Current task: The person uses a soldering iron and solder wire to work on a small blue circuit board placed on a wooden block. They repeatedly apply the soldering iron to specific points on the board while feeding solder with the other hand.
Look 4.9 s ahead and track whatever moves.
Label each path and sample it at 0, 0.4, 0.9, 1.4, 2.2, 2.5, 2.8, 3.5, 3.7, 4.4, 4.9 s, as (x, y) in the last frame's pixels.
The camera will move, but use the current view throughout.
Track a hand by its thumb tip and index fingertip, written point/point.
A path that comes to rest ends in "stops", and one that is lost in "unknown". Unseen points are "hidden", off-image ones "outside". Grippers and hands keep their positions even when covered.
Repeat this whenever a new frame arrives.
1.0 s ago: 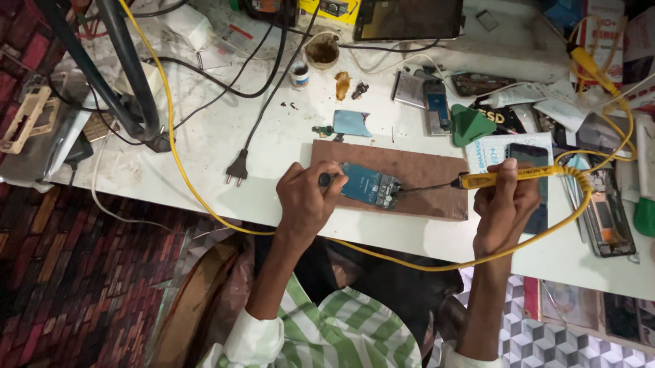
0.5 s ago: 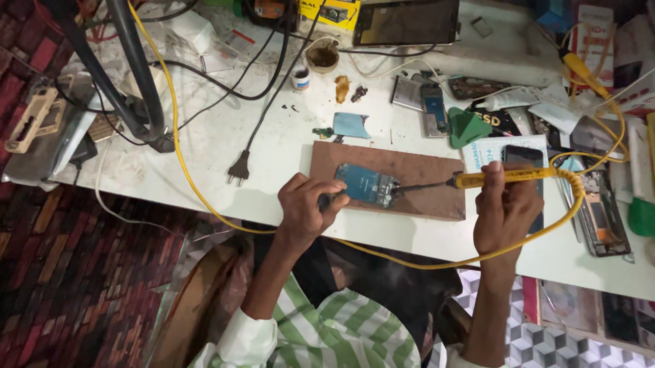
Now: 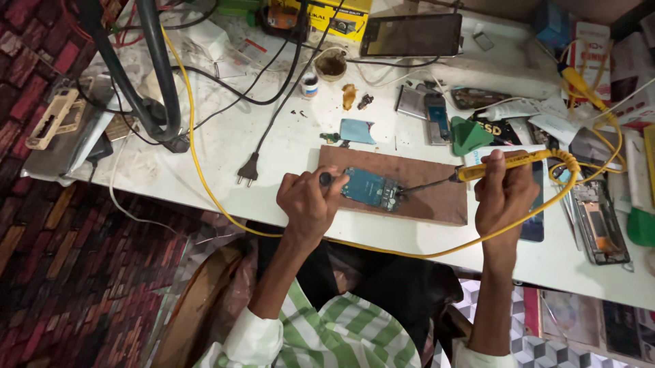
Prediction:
yellow soldering iron: (479, 171) (476, 167) (480, 169) (479, 177) (486, 225) (477, 229) (476, 225) (472, 214) (473, 211) (497, 182) (418, 106)
black-handled small tool: (325, 180) (326, 182) (325, 175) (320, 169) (331, 184) (332, 186) (334, 188) (335, 184) (339, 187) stops
left hand: (346, 176)/(330, 175) (348, 177)/(329, 177) (346, 175)/(331, 170) (336, 168)/(330, 165) (353, 180)/(338, 174) (355, 180)/(338, 178) (358, 183)/(338, 179) (354, 180)/(337, 179) (356, 184)/(340, 184) (362, 185)/(341, 185) (361, 185)/(340, 181)
right hand: (500, 150)/(489, 165) (497, 146)/(487, 163) (501, 151)/(489, 163) (499, 164)/(489, 177) (525, 231)/(502, 230) (522, 233)/(504, 232) (519, 225)/(495, 228) (492, 213)/(478, 206) (493, 211)/(482, 206) (527, 193)/(502, 179) (432, 110)/(424, 98)

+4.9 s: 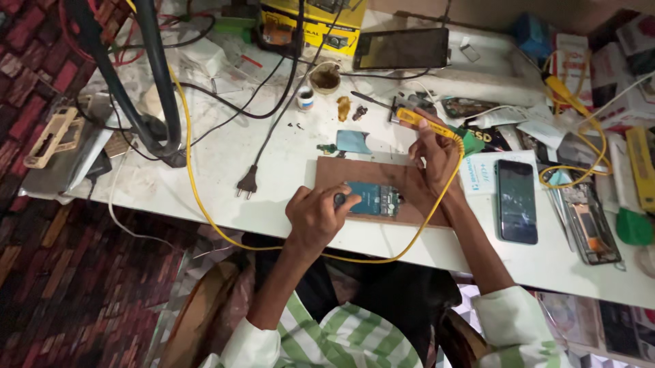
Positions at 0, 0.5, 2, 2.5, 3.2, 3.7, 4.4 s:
yellow soldering iron: (410, 118) (401, 126) (465, 252) (467, 249) (466, 239) (478, 258) (469, 255)
black-handled small tool: (339, 199) (341, 200) (329, 199) (329, 198) (329, 197) (325, 194) (324, 194)
left hand: (360, 195)/(339, 192) (361, 194)/(340, 192) (354, 192)/(334, 190) (353, 190)/(334, 190) (354, 190)/(333, 191) (348, 189)/(329, 187) (347, 187)/(328, 186)
right hand: (424, 121)/(415, 110) (412, 129)/(404, 120) (495, 258)/(477, 257) (497, 254)/(480, 256) (497, 238)/(478, 238) (506, 261)/(496, 258) (493, 257)/(485, 258)

